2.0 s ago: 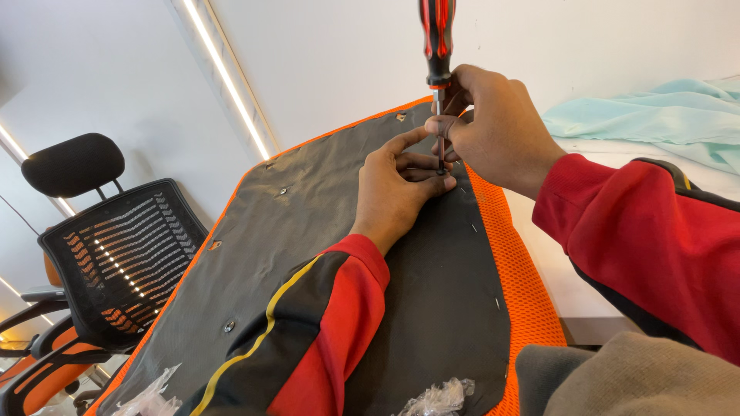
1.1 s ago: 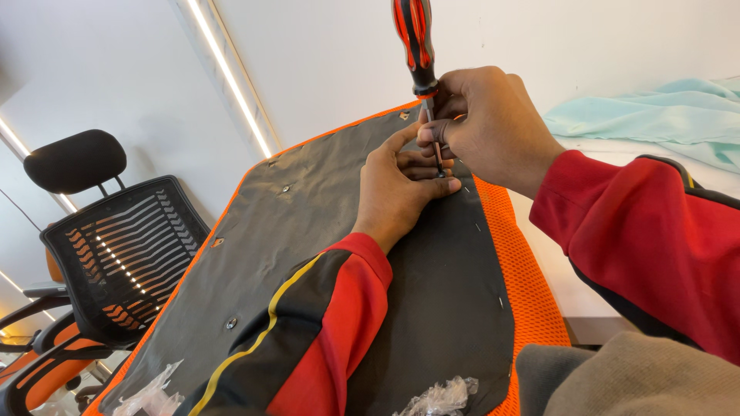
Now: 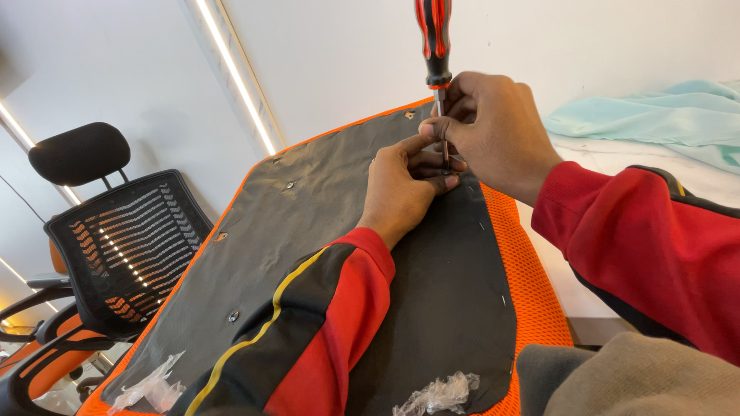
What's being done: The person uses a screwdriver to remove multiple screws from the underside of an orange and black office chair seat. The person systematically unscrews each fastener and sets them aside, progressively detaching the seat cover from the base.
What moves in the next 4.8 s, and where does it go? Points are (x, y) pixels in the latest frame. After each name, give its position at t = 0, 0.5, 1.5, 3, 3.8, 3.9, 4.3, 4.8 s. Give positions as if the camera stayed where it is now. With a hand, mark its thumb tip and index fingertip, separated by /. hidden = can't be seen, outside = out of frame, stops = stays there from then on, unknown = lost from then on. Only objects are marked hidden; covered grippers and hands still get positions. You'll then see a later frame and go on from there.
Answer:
red and black screwdriver: (438, 73) (414, 77) (419, 77) (417, 80) (415, 79) (415, 80) (422, 78) (430, 77)
left hand: (448, 180)/(450, 143) (457, 186)/(432, 118) (459, 183)/(447, 127) (455, 184)/(440, 122) stops
right hand: (426, 122)/(438, 115) (427, 137)/(435, 125) (426, 136)/(434, 128) (428, 143)/(435, 133) (428, 141)/(430, 130) (427, 133)/(419, 125) (436, 132)/(425, 124) (431, 135)/(440, 121)

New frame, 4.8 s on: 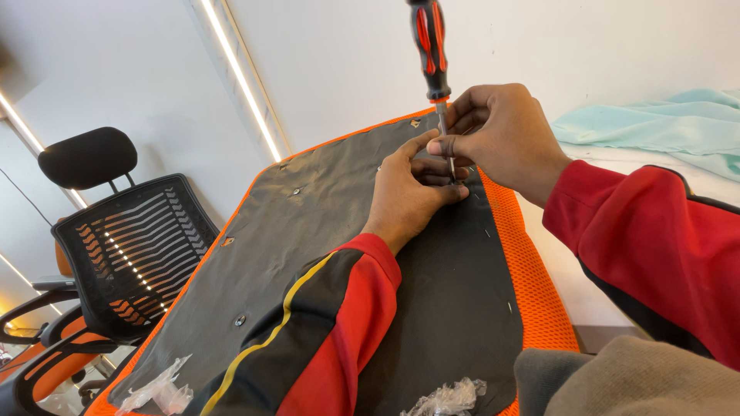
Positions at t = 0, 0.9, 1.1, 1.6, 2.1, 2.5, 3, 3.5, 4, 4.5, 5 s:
red and black screwdriver: (437, 87) (455, 85) (459, 90) (444, 86) (445, 82) (462, 80) (442, 81) (442, 84) (443, 86) (443, 85) (434, 88)
left hand: (462, 192)/(444, 132) (460, 190)/(443, 136) (460, 190)/(445, 138) (461, 192)/(442, 133) (462, 191)/(437, 132) (462, 190)/(436, 129) (461, 189)/(445, 136) (460, 189)/(439, 132) (426, 182)/(440, 134) (434, 176)/(445, 139) (458, 196)/(432, 120)
right hand: (437, 143)/(446, 129) (444, 136)/(433, 135) (444, 145)/(426, 142) (444, 143)/(438, 139) (448, 146)/(444, 132) (449, 144)/(457, 130) (439, 133)/(429, 127) (444, 138)/(438, 123) (445, 136)/(441, 130) (436, 143)/(442, 141) (438, 142)/(435, 135)

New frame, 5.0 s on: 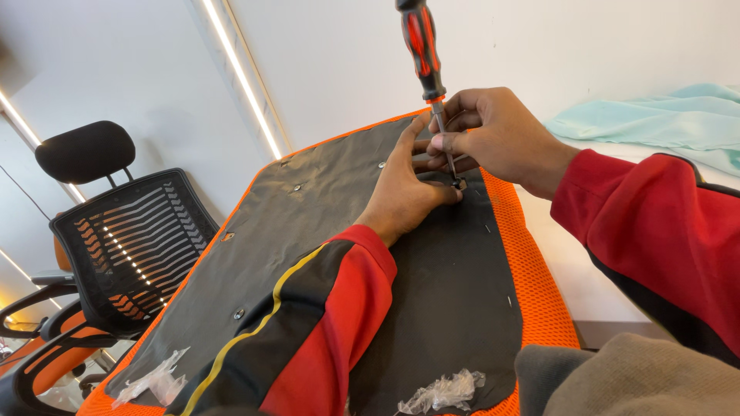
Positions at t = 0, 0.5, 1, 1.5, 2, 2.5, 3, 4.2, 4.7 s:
red and black screwdriver: (431, 84) (414, 90) (452, 79) (445, 77) (424, 85) (452, 81) (413, 94) (428, 88) (408, 103)
left hand: (456, 193)/(430, 117) (447, 191)/(437, 125) (453, 187)/(447, 137) (458, 185)/(447, 138) (459, 185)/(449, 142) (454, 185)/(449, 141) (459, 185)/(451, 157) (464, 185)/(434, 134) (464, 185)/(433, 129)
right hand: (435, 138)/(433, 132) (442, 139)/(428, 128) (439, 139)/(446, 128) (441, 132)/(428, 121) (437, 137)/(432, 128) (437, 143)/(443, 133) (421, 141)/(429, 134) (440, 128)/(423, 130) (417, 146)/(414, 137)

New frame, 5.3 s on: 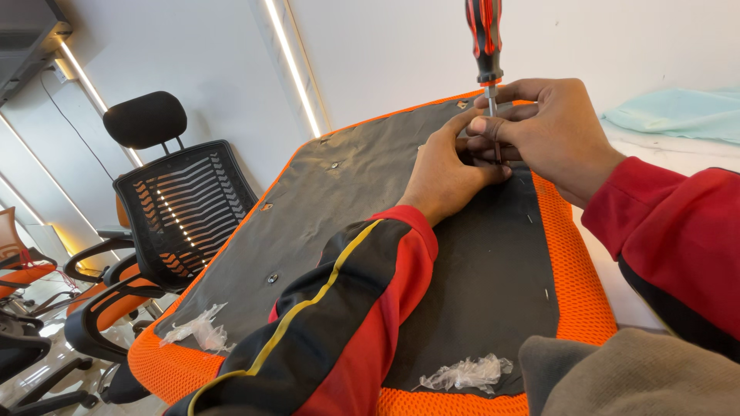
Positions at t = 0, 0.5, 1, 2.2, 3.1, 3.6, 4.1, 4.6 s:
red and black screwdriver: (488, 67) (469, 73) (487, 69) (493, 71) (499, 66) (493, 69) (483, 77) (467, 86)
left hand: (502, 172)/(490, 105) (509, 170)/(490, 109) (509, 168)/(496, 114) (509, 168)/(498, 142) (508, 168)/(497, 134) (493, 169)/(489, 115) (500, 172)/(477, 100) (516, 166)/(473, 96)
right hand: (479, 122)/(478, 109) (476, 125)/(485, 111) (483, 130)/(492, 119) (489, 120)/(495, 107) (490, 112)/(491, 107) (490, 118)/(487, 108) (485, 121)/(486, 111) (474, 131)/(471, 131)

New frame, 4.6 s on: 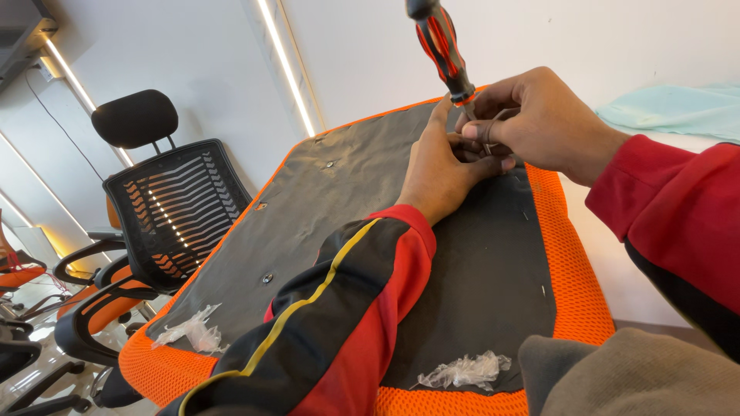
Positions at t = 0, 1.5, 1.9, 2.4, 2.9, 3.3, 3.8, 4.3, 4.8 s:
red and black screwdriver: (458, 83) (480, 73) (483, 68) (478, 76) (470, 77) (481, 77) (480, 73) stops
left hand: (509, 162)/(465, 92) (505, 177)/(477, 112) (498, 174)/(478, 119) (495, 175)/(480, 120) (491, 175)/(481, 118) (490, 167)/(484, 117) (493, 145)/(492, 138) (492, 138)/(496, 131) (491, 134)/(501, 130)
right hand: (466, 128)/(464, 128) (482, 78)/(467, 59) (465, 83)/(466, 61) (471, 99)/(477, 74) (476, 86)/(460, 75) (485, 90)/(479, 72) (481, 94)/(484, 79) (469, 93)/(494, 76) (474, 87)/(502, 78)

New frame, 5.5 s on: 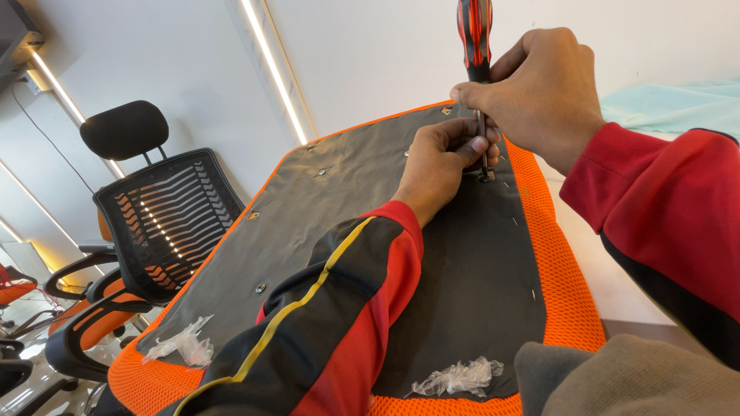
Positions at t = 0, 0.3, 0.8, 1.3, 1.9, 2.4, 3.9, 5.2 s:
red and black screwdriver: (479, 75) (479, 76) (575, 79) (565, 158) (550, 159) (607, 119) (687, 147) (701, 72)
orange and black chair seat: (379, 231) (379, 231) (379, 231) (378, 227) (380, 227) (436, 212) (489, 188) (486, 163)
left hand: (485, 137)/(496, 138) (484, 139)/(496, 139) (450, 152)/(473, 116) (452, 153)/(470, 125) (463, 154)/(476, 131) (551, 170)/(531, 140) (561, 240)/(575, 198) (369, 195)/(349, 175)
right hand: (464, 93)/(495, 87) (464, 93)/(496, 85) (575, 55)/(574, 71) (533, 141)/(541, 163) (497, 165)/(510, 177) (559, 134)/(565, 145) (661, 94)/(649, 111) (685, 44)/(696, 48)

